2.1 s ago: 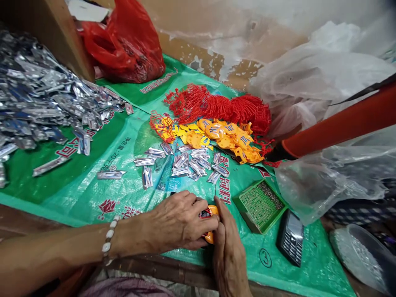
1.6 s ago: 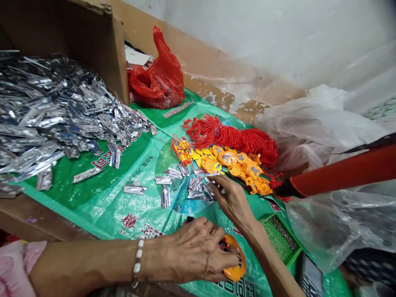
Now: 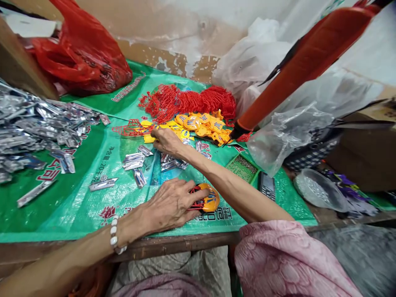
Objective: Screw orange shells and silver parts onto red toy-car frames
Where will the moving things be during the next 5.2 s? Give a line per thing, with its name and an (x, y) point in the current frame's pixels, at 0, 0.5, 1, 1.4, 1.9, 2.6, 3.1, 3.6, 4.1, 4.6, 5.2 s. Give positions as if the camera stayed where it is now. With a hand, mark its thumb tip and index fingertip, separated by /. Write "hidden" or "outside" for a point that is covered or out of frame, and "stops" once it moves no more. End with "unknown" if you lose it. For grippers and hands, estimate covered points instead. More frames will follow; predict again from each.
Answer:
toy car with red frame and orange shell: (202, 198) (202, 199) (207, 201) (207, 201) (211, 202) (211, 202) (211, 201) (213, 203) (211, 202) (210, 202) (206, 203)
small yellow roof piece with blue print: (154, 132) (232, 192) hidden hidden hidden hidden hidden hidden (233, 203) (234, 208) (230, 217)
left hand: (197, 212)/(207, 195) (197, 210)/(208, 194) (202, 210)/(210, 196) (202, 208)/(211, 197) (208, 211)/(219, 198) (209, 211)/(218, 199) (210, 210)/(218, 198) (208, 211)/(218, 198) (208, 209)/(218, 202) (209, 213)/(205, 196) (203, 215)/(204, 179)
right hand: (151, 143)/(151, 138) (233, 187)/(230, 181) (230, 198)/(222, 202) (224, 197)/(232, 217) (227, 199)/(229, 213) (227, 198)/(227, 213) (229, 199)/(227, 207) (227, 205)/(227, 209) (246, 209)/(242, 206) (231, 208)/(227, 208) (231, 220)/(228, 215)

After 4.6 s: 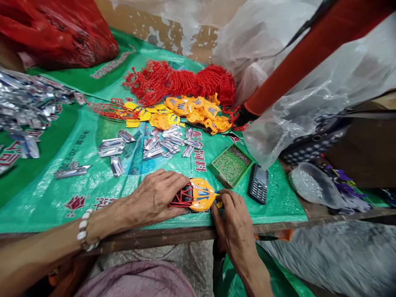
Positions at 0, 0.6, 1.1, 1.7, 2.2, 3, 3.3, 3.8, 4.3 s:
toy car with red frame and orange shell: (192, 195) (186, 195) (183, 195) (185, 195) (184, 195) (198, 194) stops
small yellow roof piece with blue print: (218, 200) (213, 210) (198, 203) (173, 193) (175, 192) (187, 190) (191, 188) stops
red-orange electric screwdriver: (312, 54) (312, 54) (312, 54) (312, 54) (312, 54) (312, 54) (312, 54) (379, 43) (351, 84)
left hand: (189, 206)/(187, 187) (183, 208)/(186, 169) (184, 207)/(180, 158) (183, 206)/(181, 159) (178, 205)/(179, 188) (191, 205)/(194, 197) (194, 202)/(197, 196) (190, 199)/(195, 197) (187, 200)/(198, 195)
right hand: (215, 200)/(212, 200) (215, 213)/(212, 207) (208, 208)/(208, 192) (176, 200)/(172, 185) (174, 201)/(176, 179) (238, 179)/(237, 169) (290, 83)/(345, 39) (300, 74)/(293, 79) (276, 105)/(271, 105)

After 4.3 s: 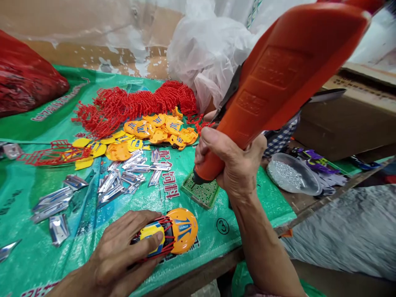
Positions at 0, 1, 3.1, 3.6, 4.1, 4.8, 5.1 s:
red-orange electric screwdriver: (266, 89) (244, 96) hidden (252, 127) (249, 116) (244, 114) (235, 109)
left hand: (153, 249)/(164, 239) (155, 248)/(163, 239) (161, 251)/(162, 241) (156, 248)/(162, 237) stops
right hand: (198, 128)/(204, 124) (187, 136)/(205, 156) unknown

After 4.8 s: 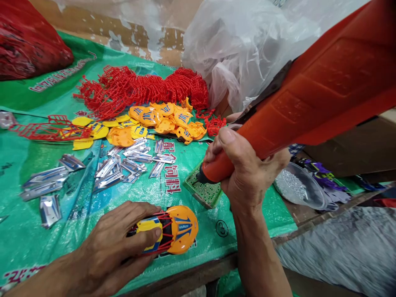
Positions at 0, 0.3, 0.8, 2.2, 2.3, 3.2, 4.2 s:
red-orange electric screwdriver: (297, 106) (287, 97) hidden hidden hidden (282, 118) (280, 123)
right hand: (217, 129)/(224, 130) (205, 129)/(217, 133) unknown

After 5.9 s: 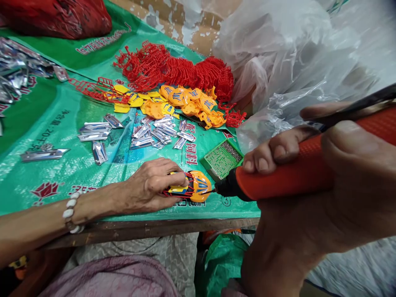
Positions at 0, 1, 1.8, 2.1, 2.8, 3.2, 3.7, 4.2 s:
red-orange electric screwdriver: (328, 161) (311, 157) hidden (372, 131) (345, 100) (330, 103) (337, 103) hidden
left hand: (179, 191)/(182, 187) (182, 193)/(184, 185) (182, 193)/(184, 187) (181, 195)/(184, 186) (179, 193)/(189, 185) (179, 194)/(189, 185) (181, 196)/(188, 186) (186, 198)/(185, 186)
right hand: (315, 127)/(317, 118) (306, 124)/(298, 116) (290, 140)/(286, 177) (343, 102)/(333, 121) (273, 106)/(277, 110) (267, 109)/(273, 110) (286, 97)/(293, 102) unknown

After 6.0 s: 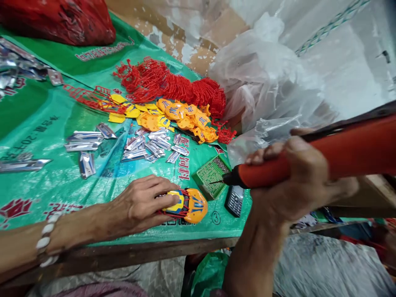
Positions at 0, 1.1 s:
red-orange electric screwdriver: (334, 155) (315, 142)
right hand: (293, 138)/(294, 146) (260, 141)/(265, 141)

